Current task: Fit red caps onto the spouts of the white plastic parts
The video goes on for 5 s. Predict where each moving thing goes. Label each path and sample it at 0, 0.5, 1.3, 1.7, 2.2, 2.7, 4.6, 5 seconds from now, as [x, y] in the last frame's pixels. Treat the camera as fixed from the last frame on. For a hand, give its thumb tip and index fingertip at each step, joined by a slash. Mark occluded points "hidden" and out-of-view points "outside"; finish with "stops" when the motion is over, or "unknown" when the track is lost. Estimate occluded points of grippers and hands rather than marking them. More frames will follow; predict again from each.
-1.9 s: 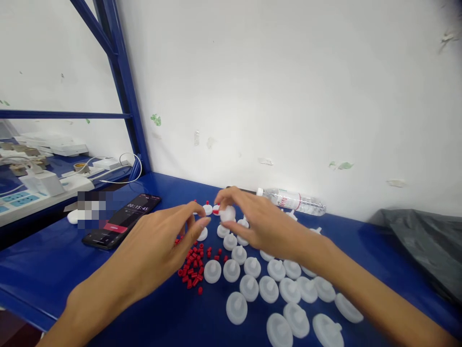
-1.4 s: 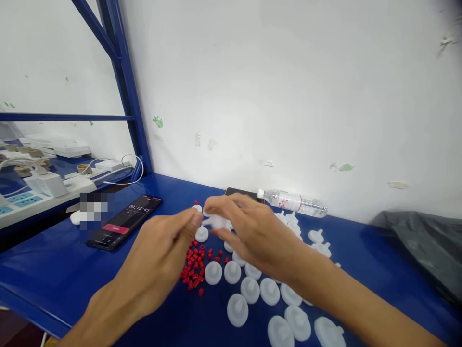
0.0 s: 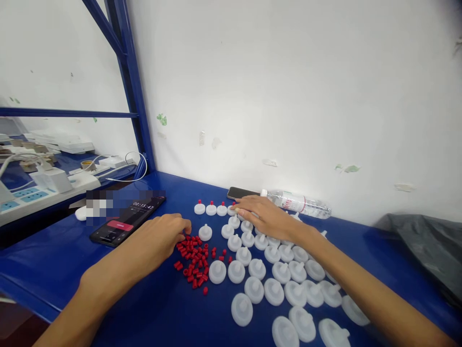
white plastic spouted part: [232, 210] [240, 205] [253, 191] [232, 210] [229, 212] hidden hidden hidden
white plastic spouted part: [222, 210] [222, 210] [222, 210] [222, 210] [222, 210] [217, 210] [217, 215] [197, 219]
left hand: [175, 233]/[185, 239] [186, 213]/[192, 213] [157, 188]/[149, 213] [175, 216]/[169, 225] [182, 224]/[176, 236] [187, 232]/[190, 242] [171, 224]/[174, 238] [167, 237]/[174, 240]
right hand: [238, 210]/[230, 211] [236, 210]/[233, 203] [246, 197]/[241, 187] [226, 206]/[229, 203] [224, 205]/[226, 201] [216, 206]/[211, 209] [220, 209]/[222, 213] [209, 207]/[208, 209]

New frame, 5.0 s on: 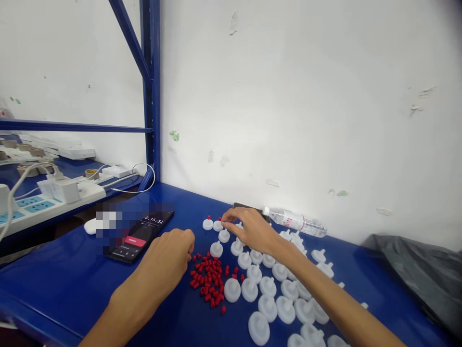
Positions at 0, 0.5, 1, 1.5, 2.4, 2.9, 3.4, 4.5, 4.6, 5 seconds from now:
white plastic spouted part: [218, 226] [217, 226] [217, 231] [217, 237] [222, 231] [217, 224] [255, 201] hidden hidden hidden
small red cap: [220, 219] [220, 220] [220, 221] [220, 223] [210, 221] hidden hidden hidden hidden hidden
left hand: [181, 252]/[187, 255] [188, 252]/[196, 255] [195, 234]/[195, 245] [215, 227]/[221, 232] [220, 221]/[216, 232] [220, 216]/[195, 244] [178, 219]/[161, 241] [193, 257]/[199, 257] [191, 254]/[199, 257] [198, 253]/[199, 262]
right hand: [223, 224]/[221, 225] [216, 222]/[213, 226] [233, 220]/[216, 215] [215, 228]/[216, 209] [216, 236]/[208, 213] [218, 230]/[201, 225] [252, 199]/[252, 198] [212, 218]/[213, 207] [210, 220]/[210, 209] [208, 222]/[210, 214]

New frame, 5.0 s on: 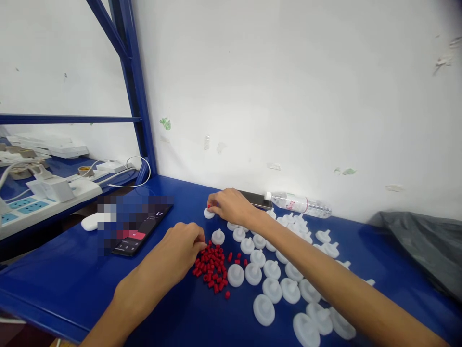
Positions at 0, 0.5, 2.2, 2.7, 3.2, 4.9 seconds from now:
white plastic spouted part: [209, 212] [224, 200] [216, 211] [220, 219] [214, 221] [214, 221]
small red cap: [209, 205] [226, 193] hidden hidden hidden hidden
left hand: [200, 242]/[201, 250] [197, 239]/[199, 254] [209, 207]/[201, 230] [191, 223]/[193, 230] [199, 237]/[203, 246] unknown
right hand: [208, 211]/[210, 203] [226, 196]/[224, 197] [207, 220]/[206, 211] [214, 214]/[218, 213] [271, 213]/[269, 214] [329, 213]/[306, 221]

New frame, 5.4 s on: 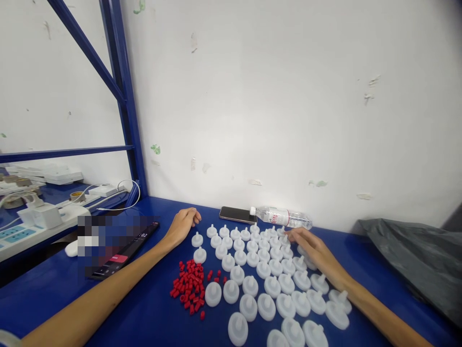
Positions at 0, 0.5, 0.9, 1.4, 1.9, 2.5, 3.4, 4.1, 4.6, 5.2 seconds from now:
white plastic spouted part: hidden [284, 236] [284, 236] [288, 236] [296, 236] [309, 227] [267, 276] [260, 288] [257, 297] [252, 300]
small red cap: hidden hidden hidden hidden hidden hidden [252, 273] hidden hidden [254, 320]
right hand: [293, 232]/[286, 238] [292, 233]/[280, 235] [291, 233]/[279, 238] [295, 231]/[285, 231] [299, 231]/[293, 230] [303, 227]/[302, 224] [270, 278]/[256, 259] [274, 291]/[252, 300] [263, 308]/[252, 313] [271, 321]/[246, 306]

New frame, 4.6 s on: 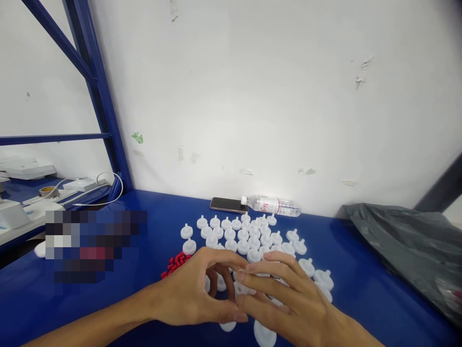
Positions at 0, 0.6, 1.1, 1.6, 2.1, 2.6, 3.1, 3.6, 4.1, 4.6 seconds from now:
white plastic spouted part: [245, 286] [239, 290] [260, 271] [301, 229] hidden hidden hidden [301, 230] stops
white plastic spouted part: [292, 235] [292, 235] [292, 235] [292, 235] [293, 235] [292, 233] [285, 225] [254, 267] [250, 271] [245, 293]
small red cap: hidden [240, 311] [261, 289] [304, 223] hidden hidden hidden [305, 224] stops
small red cap: hidden hidden hidden [210, 262] [210, 262] [210, 262] [222, 264] [238, 266] [243, 283] [244, 315]
left hand: [248, 329]/[257, 286] [246, 340]/[240, 320] [246, 292]/[250, 270] [201, 213]/[200, 223] [204, 252]/[199, 256] [213, 262]/[213, 265] [221, 240]/[217, 245] [237, 269]/[236, 271] [244, 291]/[246, 256] [236, 336]/[255, 288]
right hand: [251, 296]/[241, 301] [259, 309]/[234, 296] [269, 277]/[257, 274] [303, 223]/[303, 227] [291, 228]/[291, 232] [292, 225]/[292, 230] [281, 226]/[282, 222] [249, 280]/[247, 256] [253, 279]/[245, 266] [256, 289]/[241, 294]

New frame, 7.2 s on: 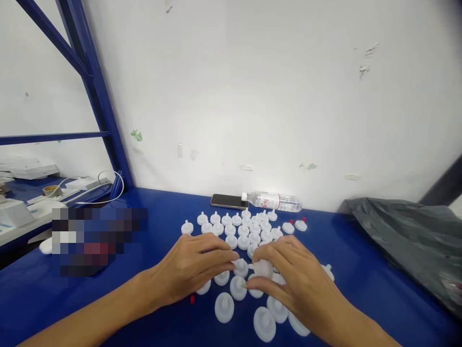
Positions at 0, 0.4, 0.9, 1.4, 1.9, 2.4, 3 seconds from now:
white plastic spouted part: [261, 269] [260, 280] [251, 267] [240, 297] [252, 283] [308, 220] hidden
small red cap: hidden [246, 282] [239, 274] [238, 323] [252, 309] [307, 214] hidden
left hand: [231, 265]/[239, 259] [235, 280]/[246, 276] [241, 278]/[240, 274] outside/[250, 318] [242, 301]/[246, 278] [207, 235]/[207, 241] [214, 246]/[223, 242]
right hand: [248, 282]/[254, 265] [242, 301]/[252, 275] [254, 272]/[243, 264] [252, 310]/[237, 310] [259, 285]/[249, 292] [305, 220]/[307, 222] [291, 229]/[292, 231]

